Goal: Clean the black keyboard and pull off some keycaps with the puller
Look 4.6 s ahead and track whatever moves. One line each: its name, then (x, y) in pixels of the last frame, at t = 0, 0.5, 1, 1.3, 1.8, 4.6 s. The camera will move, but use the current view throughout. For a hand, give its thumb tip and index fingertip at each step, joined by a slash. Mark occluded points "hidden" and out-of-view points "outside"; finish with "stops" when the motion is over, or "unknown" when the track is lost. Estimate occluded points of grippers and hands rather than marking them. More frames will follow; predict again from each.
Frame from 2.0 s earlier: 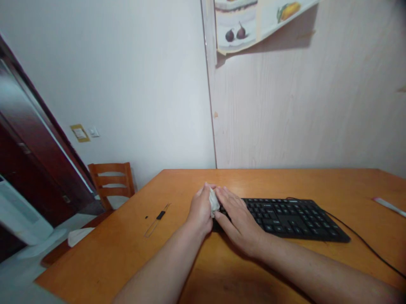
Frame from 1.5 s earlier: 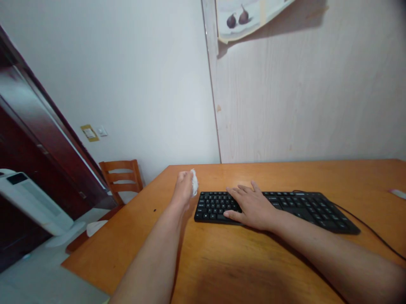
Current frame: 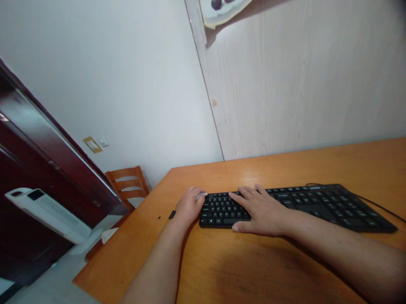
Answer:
crumpled white wipe: (202, 195) (203, 199) (203, 203) (203, 207) (201, 217) (208, 218)
left hand: (204, 196)/(206, 196) (205, 201)/(209, 201) (205, 206)/(208, 213) (203, 213)/(206, 220) (203, 223)/(203, 227) (208, 223)/(212, 228)

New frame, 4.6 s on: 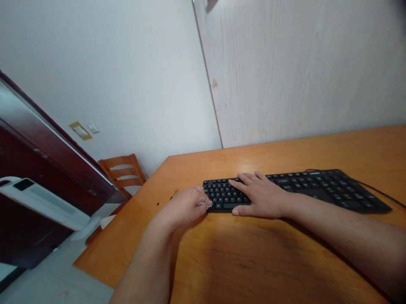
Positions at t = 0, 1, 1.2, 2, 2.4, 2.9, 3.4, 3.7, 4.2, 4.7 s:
crumpled white wipe: (207, 203) (212, 185) (211, 187) hidden hidden (209, 178) (213, 183) (215, 188) (216, 190) (217, 193)
left hand: (207, 208)/(212, 213) (212, 187)/(216, 189) (211, 189)/(213, 194) (212, 201)/(212, 209) (216, 208)/(216, 215) (211, 181)/(214, 178) (213, 186)/(215, 188) (213, 190)/(216, 195) (216, 199)/(218, 205) (216, 194)/(221, 196)

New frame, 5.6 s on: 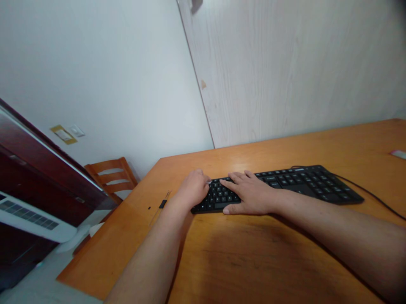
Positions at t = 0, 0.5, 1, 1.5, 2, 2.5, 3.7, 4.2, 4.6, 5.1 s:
crumpled white wipe: (209, 182) (210, 184) (214, 192) (218, 200) (212, 182) (215, 182) (225, 205) (218, 180) hidden hidden
left hand: (206, 184)/(210, 188) (207, 187)/(211, 189) (211, 194)/(213, 198) (215, 202)/(218, 208) (211, 183)/(215, 183) (213, 185)/(215, 186) (224, 205)/(225, 210) (216, 183)/(219, 185) (219, 187)/(220, 192) (224, 197)/(225, 201)

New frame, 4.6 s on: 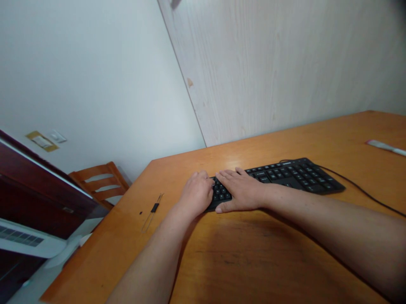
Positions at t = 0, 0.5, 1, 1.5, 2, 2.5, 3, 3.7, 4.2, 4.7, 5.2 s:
crumpled white wipe: hidden hidden hidden (215, 194) (207, 183) (202, 179) (208, 176) (215, 179) (218, 185) (224, 191) (224, 193)
left hand: (211, 186)/(212, 191) (216, 196)/(218, 199) (218, 202)/(220, 205) (213, 196)/(219, 202) (208, 184)/(212, 186) (204, 180)/(208, 179) (208, 176)/(212, 176) (215, 181)/(216, 184) (214, 189)/(216, 195) (220, 195)/(222, 204) (220, 195)/(223, 203)
right hand: (217, 213)/(216, 177) (217, 211)/(215, 176) (218, 211)/(215, 176) (218, 214)/(215, 176) (223, 159)/(225, 147) (277, 148)/(280, 158) (295, 163)/(290, 158) stops

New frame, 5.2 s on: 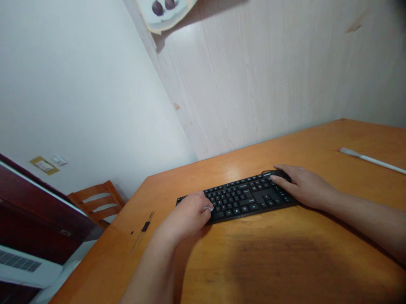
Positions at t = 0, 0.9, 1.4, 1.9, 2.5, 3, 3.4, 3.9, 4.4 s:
crumpled white wipe: (209, 209) (207, 193) (210, 199) (216, 207) (218, 212) (209, 200) (208, 190) (211, 192) (215, 196)
left hand: (205, 211)/(208, 220) (205, 198)/(208, 200) (207, 203)/(210, 208) (211, 211)/(214, 219) (213, 214)/(215, 225) (208, 204)/(215, 208) (207, 193)/(212, 192) (210, 195)/(213, 199) (212, 200)/(215, 205)

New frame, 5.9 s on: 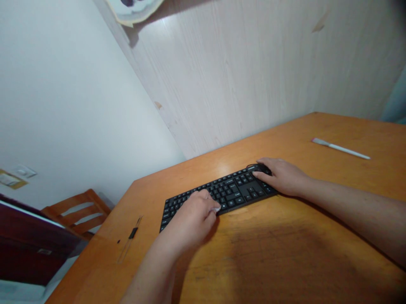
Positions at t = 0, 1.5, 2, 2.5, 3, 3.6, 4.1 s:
crumpled white wipe: (216, 209) (209, 191) (212, 199) (216, 201) (221, 208) (206, 186) (211, 188)
left hand: (212, 211)/(216, 221) (204, 195)/(207, 202) (208, 202)/(210, 210) (212, 203)/(213, 213) (217, 210)/(219, 219) (206, 187)/(209, 188) (209, 192)/(210, 199)

